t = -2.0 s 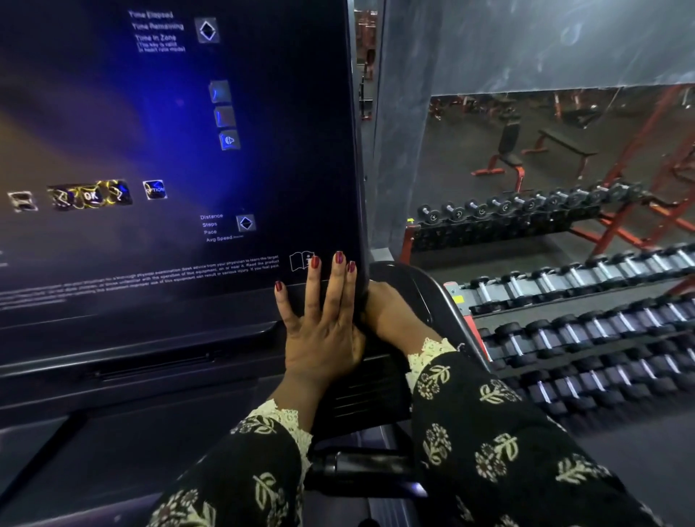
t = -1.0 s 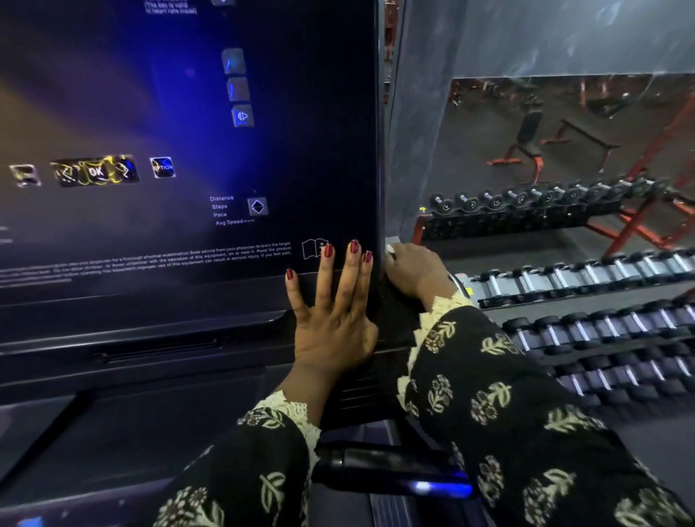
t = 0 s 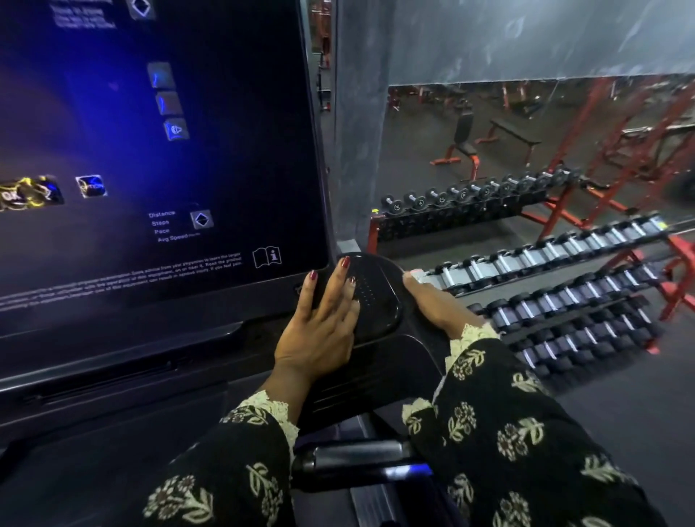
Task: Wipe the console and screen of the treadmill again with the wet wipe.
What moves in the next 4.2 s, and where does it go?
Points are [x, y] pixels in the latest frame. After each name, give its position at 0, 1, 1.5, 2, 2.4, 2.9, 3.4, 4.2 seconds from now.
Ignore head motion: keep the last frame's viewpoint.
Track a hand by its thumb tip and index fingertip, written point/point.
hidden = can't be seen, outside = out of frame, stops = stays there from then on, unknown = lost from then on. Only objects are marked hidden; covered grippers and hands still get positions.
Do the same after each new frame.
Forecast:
white wet wipe: [419, 277] [413, 328] [438, 351] [433, 376] [433, 379] [452, 386] [443, 340] hidden
left hand: [347, 321]/[342, 294] [340, 326]/[335, 307] [341, 331]/[336, 309] [353, 345]/[344, 318] [359, 346]/[356, 309] [379, 357]/[384, 306] [381, 354]/[389, 306] [392, 335]/[403, 295]
right hand: [401, 270]/[414, 292] [376, 350]/[408, 326] [384, 389]/[426, 339] [406, 433]/[418, 371] [415, 432]/[436, 385] [412, 451]/[455, 376] [403, 358]/[461, 334] [403, 359]/[421, 332]

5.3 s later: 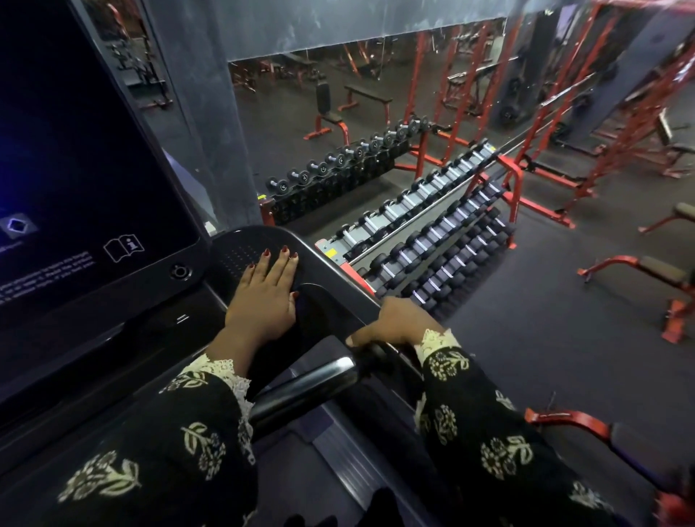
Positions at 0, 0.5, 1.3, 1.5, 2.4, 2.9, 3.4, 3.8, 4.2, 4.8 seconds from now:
white wet wipe: hidden [388, 310] [402, 372] [394, 378] [429, 342] hidden hidden hidden [460, 371] [423, 386]
left hand: [292, 287]/[291, 249] [293, 288]/[291, 250] [371, 340]/[387, 303] [370, 349]/[388, 310] [370, 352]/[387, 308] [374, 349]/[377, 299] [370, 348]/[377, 298] [369, 349]/[378, 298] [372, 352]/[384, 301] [370, 364]/[401, 315]
right hand: [349, 338]/[380, 317] [367, 353]/[387, 318] [412, 415]/[397, 373] [393, 426]/[364, 395] [412, 389]/[433, 348] [376, 367]/[385, 348] [380, 365]/[419, 349] [410, 398]/[440, 375] [443, 419]/[473, 381] [421, 432]/[408, 393]

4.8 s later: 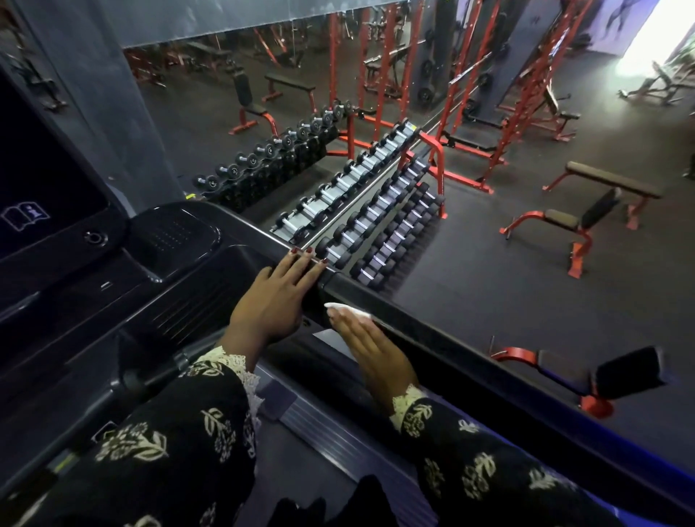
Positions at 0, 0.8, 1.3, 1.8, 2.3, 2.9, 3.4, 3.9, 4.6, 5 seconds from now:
white wet wipe: [347, 311] [395, 347] [406, 314] [394, 303] [383, 291] hidden hidden [467, 347] [435, 336] [441, 358]
left hand: [301, 303]/[321, 255] [303, 296]/[325, 257] [321, 295]/[327, 258] [346, 298]/[340, 261] [345, 300]/[342, 261] [342, 300]/[342, 261] [347, 299]/[356, 268] [405, 304]/[406, 299] [408, 312]/[414, 303] [401, 310]/[420, 304]
right hand: [352, 350]/[335, 317] [409, 384]/[385, 354] [386, 346]/[406, 308] [371, 322]/[383, 319] [368, 272]/[360, 315] [381, 283]/[379, 323] [418, 288]/[404, 322] [461, 331]/[448, 336] [440, 358]/[423, 329] [446, 395]/[433, 359]

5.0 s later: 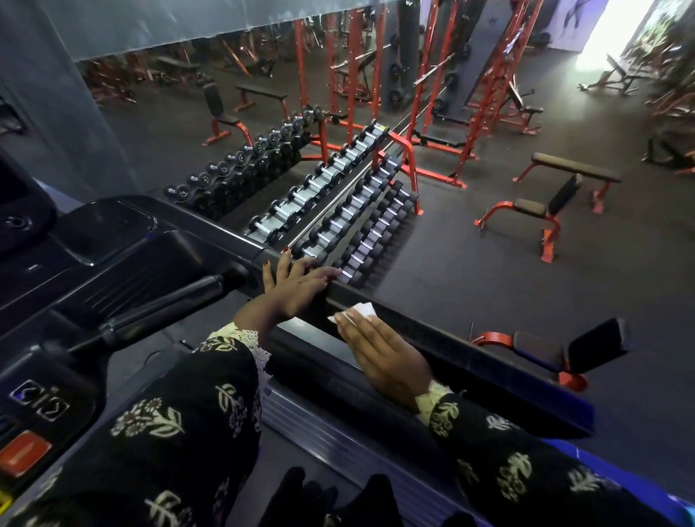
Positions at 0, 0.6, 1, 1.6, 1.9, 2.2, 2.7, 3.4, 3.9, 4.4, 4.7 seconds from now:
white wet wipe: [356, 313] [344, 296] [355, 332] [368, 323] [392, 348] [394, 357] [443, 388] [474, 394] [489, 391] [488, 404] [482, 417]
left hand: [322, 276]/[342, 270] [312, 253]/[335, 261] [317, 262]/[339, 268] [341, 291]/[343, 273] [353, 308]/[350, 275] [360, 319]/[358, 279] [370, 334]/[371, 287] [374, 337]/[370, 288] stops
right hand: [361, 345]/[349, 315] [336, 332]/[338, 286] [371, 370]/[343, 343] [382, 366]/[349, 338] [416, 382]/[381, 357] [425, 392]/[386, 368] [487, 418]/[440, 393] [472, 407]/[468, 390] [513, 407]/[515, 403] [511, 426]/[529, 423] [505, 422]/[496, 412]

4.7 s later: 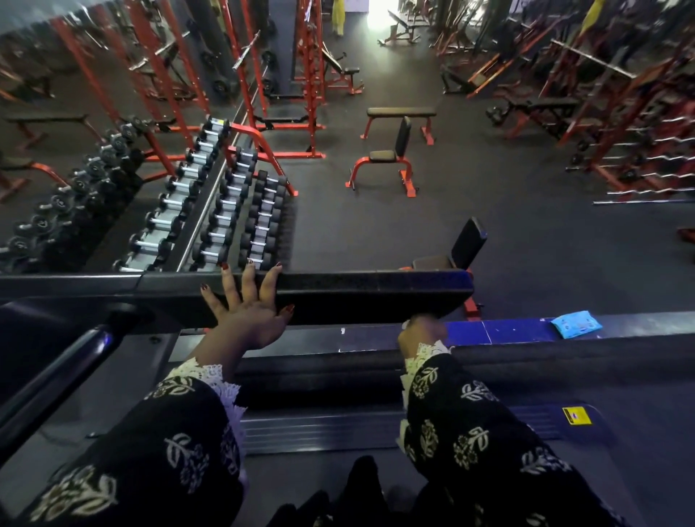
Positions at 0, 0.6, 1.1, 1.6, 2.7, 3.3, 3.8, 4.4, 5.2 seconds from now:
white wet wipe: [406, 324] [419, 328] [461, 276] [444, 273] [384, 272] [333, 270] [428, 275] [430, 273] [434, 269]
left hand: [295, 306]/[277, 264] [298, 308]/[277, 265] [302, 321]/[275, 265] [292, 329]/[271, 266] [283, 329]/[268, 262] [274, 327]/[253, 258] [308, 280]/[261, 264] [350, 269]/[311, 261] [340, 264]/[318, 260]
right hand: [422, 318]/[414, 314] [437, 319]/[426, 315] [471, 291]/[460, 269] [430, 297]/[435, 262] [363, 329]/[361, 274] [348, 325]/[328, 271] [412, 315]/[426, 268] [468, 273]/[458, 278] [441, 257]/[419, 272]

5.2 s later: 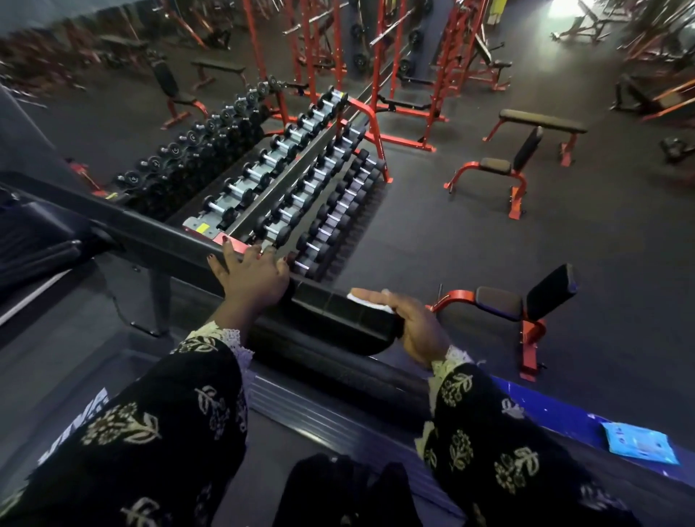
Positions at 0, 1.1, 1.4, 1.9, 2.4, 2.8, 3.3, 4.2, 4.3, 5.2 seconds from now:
white wet wipe: [370, 302] [311, 282] [294, 268] [248, 252] [221, 246] [242, 255] [203, 242] [167, 228] [191, 227] [159, 220]
left hand: [279, 261]/[271, 249] [270, 258]/[235, 235] [259, 257]/[213, 248] [229, 264]/[191, 257] [217, 262]/[183, 254] [216, 263]/[184, 251] [193, 247]/[158, 234] [189, 245]/[155, 229] [187, 243]/[151, 228] [173, 236]/[138, 229]
right hand: [384, 292]/[354, 299] [321, 274]/[298, 276] [302, 277]/[282, 283] [257, 259]/[238, 259] [226, 247]/[208, 237] [245, 250]/[236, 259] [208, 239]/[197, 241] [179, 230]/[167, 224] [206, 235]/[190, 220] [162, 215]/[152, 221]

